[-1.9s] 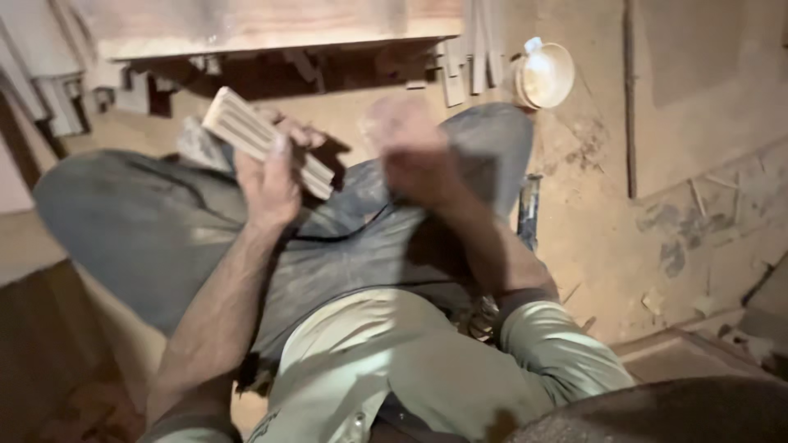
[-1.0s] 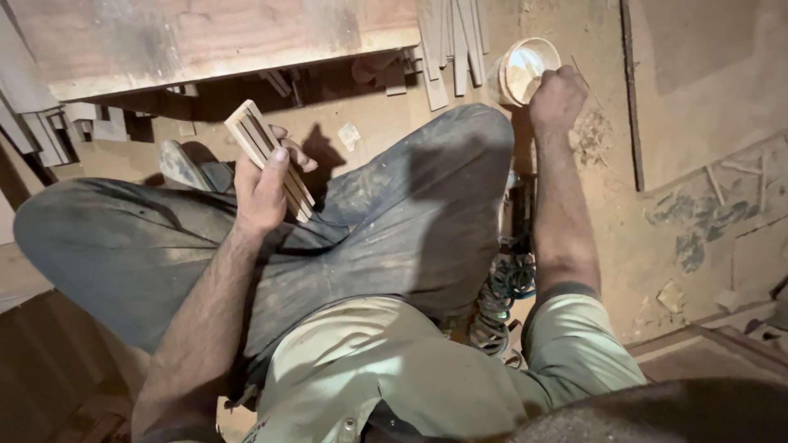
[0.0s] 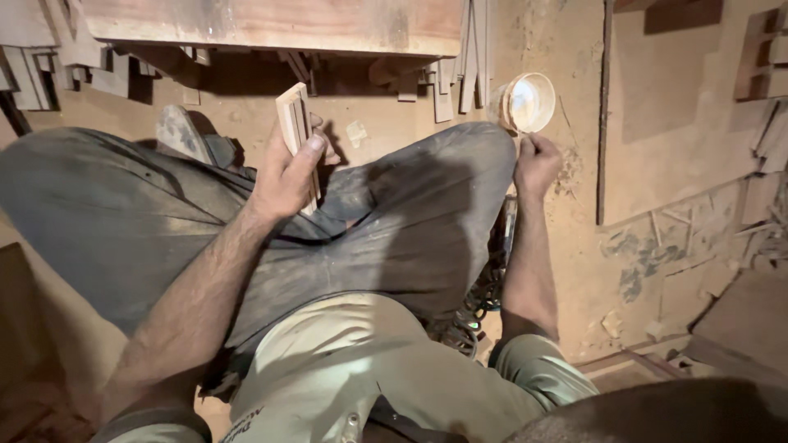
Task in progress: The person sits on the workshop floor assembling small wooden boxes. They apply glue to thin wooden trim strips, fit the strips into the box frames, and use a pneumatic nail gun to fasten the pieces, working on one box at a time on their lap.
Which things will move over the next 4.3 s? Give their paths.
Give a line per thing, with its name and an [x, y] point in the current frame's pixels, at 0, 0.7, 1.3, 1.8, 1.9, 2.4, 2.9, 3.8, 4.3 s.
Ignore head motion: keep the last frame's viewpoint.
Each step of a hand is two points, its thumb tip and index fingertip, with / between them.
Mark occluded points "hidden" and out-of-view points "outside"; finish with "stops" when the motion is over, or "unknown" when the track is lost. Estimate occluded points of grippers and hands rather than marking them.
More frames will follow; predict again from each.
grooved wooden strips (glued bunch): [300, 148] [317, 139] [322, 132] [318, 135] [319, 134] [321, 138] [212, 21] [233, 37] [241, 52]
flat glue spreader: [524, 113] [417, 150] [385, 148] [379, 136] [368, 134] [377, 113] [392, 103] [299, 120] [326, 119]
left hand: [314, 139]/[318, 121] [339, 145]/[328, 110] [327, 141]/[322, 106] [337, 142]/[323, 115] [335, 141]/[323, 114] [333, 149]/[326, 118] outside outside [168, 3]/[200, 10]
right hand: [526, 135]/[530, 131] [435, 163]/[432, 142] [421, 158]/[416, 146] [429, 167]/[410, 144] [425, 173]/[399, 139] [414, 147]/[400, 124] [406, 137]/[399, 102] [341, 161]/[332, 137] [352, 149]/[355, 134]

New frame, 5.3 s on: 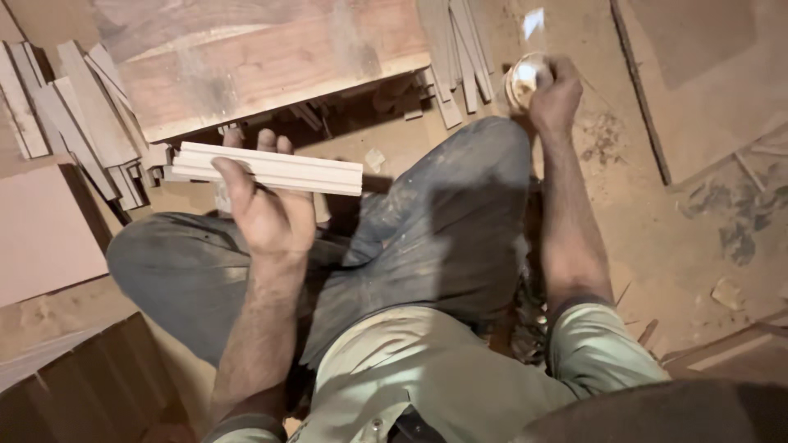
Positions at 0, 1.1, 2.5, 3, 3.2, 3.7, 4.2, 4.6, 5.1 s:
grooved wooden strips (glued bunch): [267, 170] [283, 60] [312, 69] stops
flat glue spreader: [536, 39] hidden [529, 55] stops
square MDF panel: [43, 234] [43, 234] [22, 221] outside outside outside [317, 2] [318, 3] [323, 24]
left hand: [214, 162]/[236, 132] [342, 97]/[298, 80] [92, 253]/[92, 248] [22, 288]/[18, 289] [18, 278]/[14, 281] [185, 69]/[161, 47] [227, 59]/[233, 64] [236, 64]/[225, 63] [241, 79]/[236, 72]
right hand: [543, 65]/[542, 58] [345, 66]/[322, 38] [373, 125]/[370, 109] [376, 136]/[375, 125] [374, 134]/[373, 123] outside outside outside outside/[430, 2]

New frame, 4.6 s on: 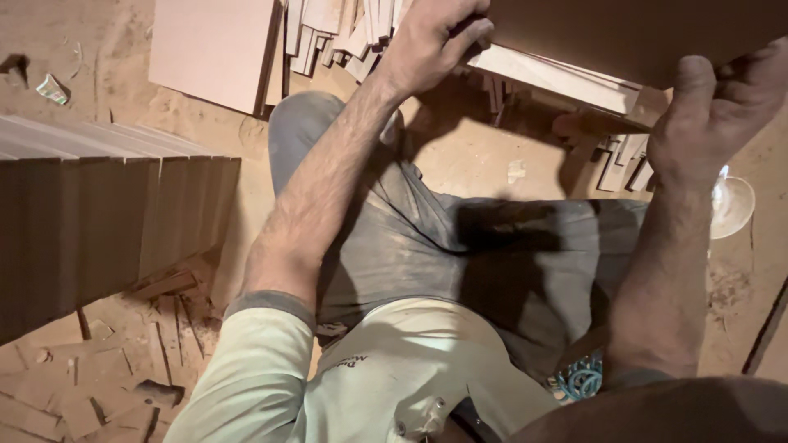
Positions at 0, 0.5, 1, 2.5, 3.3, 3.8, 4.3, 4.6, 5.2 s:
square MDF panel: [622, 31] [612, 45] [622, 38] [659, 39] [663, 46] [667, 46] [643, 53] [643, 51] [641, 42]
left hand: [488, 26]/[481, 20] [484, 43]/[488, 36] [465, 39]/[467, 34] [469, 37]/[473, 33] [474, 39]/[479, 36] [479, 39]/[485, 36] [485, 42]/[480, 37] [491, 43]/[485, 39] [489, 48]/[490, 40]
right hand: [691, 57]/[709, 48] [700, 76]/[703, 91] [664, 118]/[667, 111] [754, 103]/outside outside [772, 89]/outside [711, 97]/[703, 95] [697, 95]/[690, 96] [659, 104]/[663, 105]

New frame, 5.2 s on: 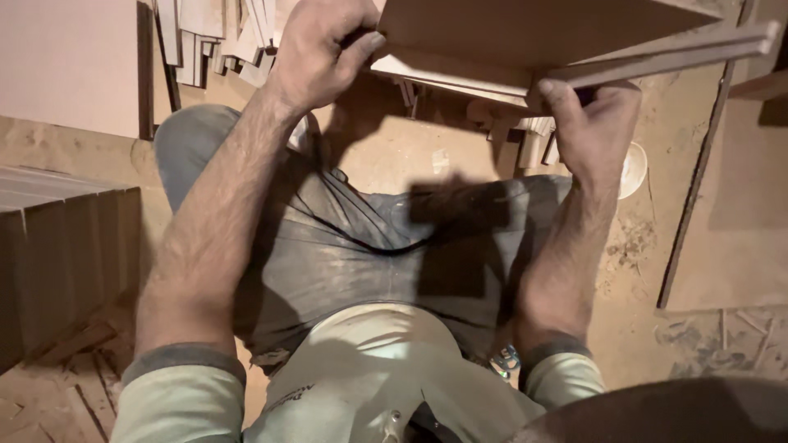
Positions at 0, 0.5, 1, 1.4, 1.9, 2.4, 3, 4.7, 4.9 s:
grooved wooden strip: hidden hidden hidden outside [526, 185] [512, 99] [493, 192] outside outside
square MDF panel: [505, 31] [532, 44] [570, 61] [580, 62] [580, 62] [580, 62] [580, 62] [501, 2] outside
wooden side strip: [653, 64] [637, 68] [610, 71] [638, 61] [638, 61] [638, 61] [638, 61] [599, 30] [652, 24]
left hand: [378, 40]/[376, 31] [364, 35]/[357, 31] [344, 30]/[347, 15] [273, 49]/[273, 44] [476, 112]/[510, 126] [480, 104]/[507, 49] [457, 173]/[484, 132] outside outside
right hand: [546, 82]/[549, 83] [549, 91]/[545, 74] [527, 20]/outside outside [604, 139]/[631, 117] [537, 137]/[556, 92] [563, 139]/[586, 114] [574, 59]/[588, 8] [582, 63]/[602, 16]

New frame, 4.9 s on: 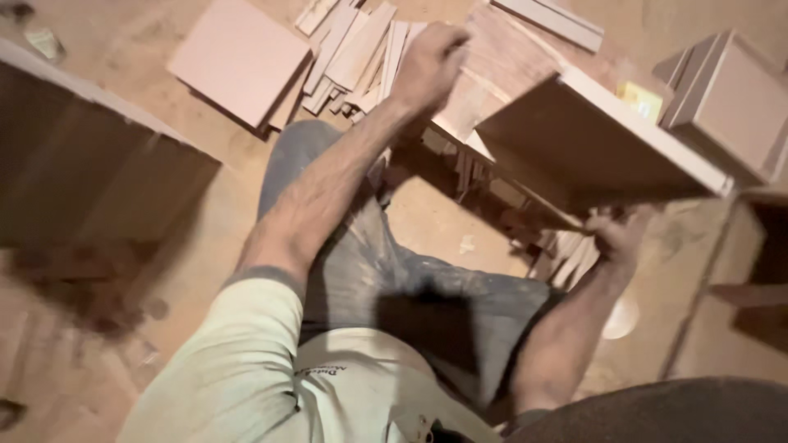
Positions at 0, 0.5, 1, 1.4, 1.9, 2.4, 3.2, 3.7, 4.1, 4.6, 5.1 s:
square MDF panel: [589, 150] [607, 160] [583, 158] [592, 152] [576, 142] [546, 135] [558, 148] [563, 148] [565, 151] [568, 154] [573, 154]
wooden side strip: [659, 203] [679, 210] [656, 210] [657, 203] [634, 186] [599, 172] [618, 188] [622, 190] [617, 189] [626, 196] [635, 198]
wooden side strip: hidden hidden hidden hidden [376, 26] [388, 27] [446, 62] [452, 81] [488, 99] [491, 104] [500, 108]
left hand: [462, 54]/[466, 39] [586, 95]/[598, 76] [467, 28]/[461, 37] [402, 88]/[384, 82] [379, 33]/[372, 30] outside [439, 99]/[453, 65] [453, 123]/[467, 90] [470, 140]/[489, 105] [472, 149]/[491, 105] [557, 5]/outside
right hand: [603, 211]/[623, 186] [608, 218]/[634, 182] [588, 220]/[605, 196] [589, 208]/[603, 191] [578, 198]/[592, 183] [553, 191]/[571, 169] [564, 205]/[581, 186] [565, 206]/[580, 191] [563, 206]/[578, 190] [564, 215]/[579, 194] outside/[766, 94]

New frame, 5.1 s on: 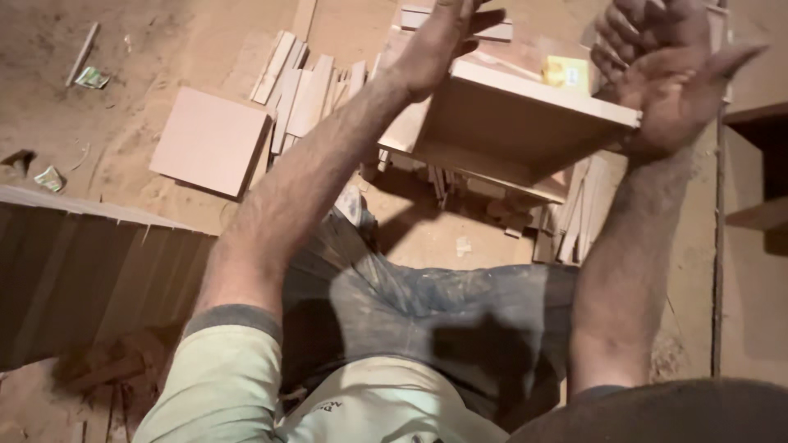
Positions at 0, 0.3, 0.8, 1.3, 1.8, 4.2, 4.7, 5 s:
grooved wooden strips (glued bunch): [474, 166] [471, 154] [471, 164] [520, 168] hidden hidden hidden hidden
grooved wooden strip: [544, 95] [547, 93] [542, 92] [530, 65] hidden hidden hidden hidden
square MDF panel: [515, 128] [511, 132] [517, 124] [529, 113] [482, 117] hidden [481, 144] [487, 141]
wooden side strip: [586, 150] [587, 155] [594, 148] [615, 114] hidden hidden hidden hidden
wooden side strip: [433, 108] [432, 116] [432, 112] [449, 118] hidden hidden hidden hidden
pneumatic nail gun: hidden hidden hidden hidden hidden [589, 390] [757, 270] [737, 187]
left hand: [453, 4]/outside [483, 46]/[502, 34] [462, 83]/[450, 62] [438, 90]/[446, 62] [403, 120]/[399, 75] [565, 153]/[573, 146] [637, 114]/[621, 123] [641, 132]/[659, 117]
right hand: [760, 72]/[659, 17] [732, 83]/[635, 68] [545, 166]/[565, 142] [584, 175]/[605, 122] [568, 131]/[587, 97] [550, 367]/[581, 359] outside/[773, 264] [770, 192]/[743, 173]

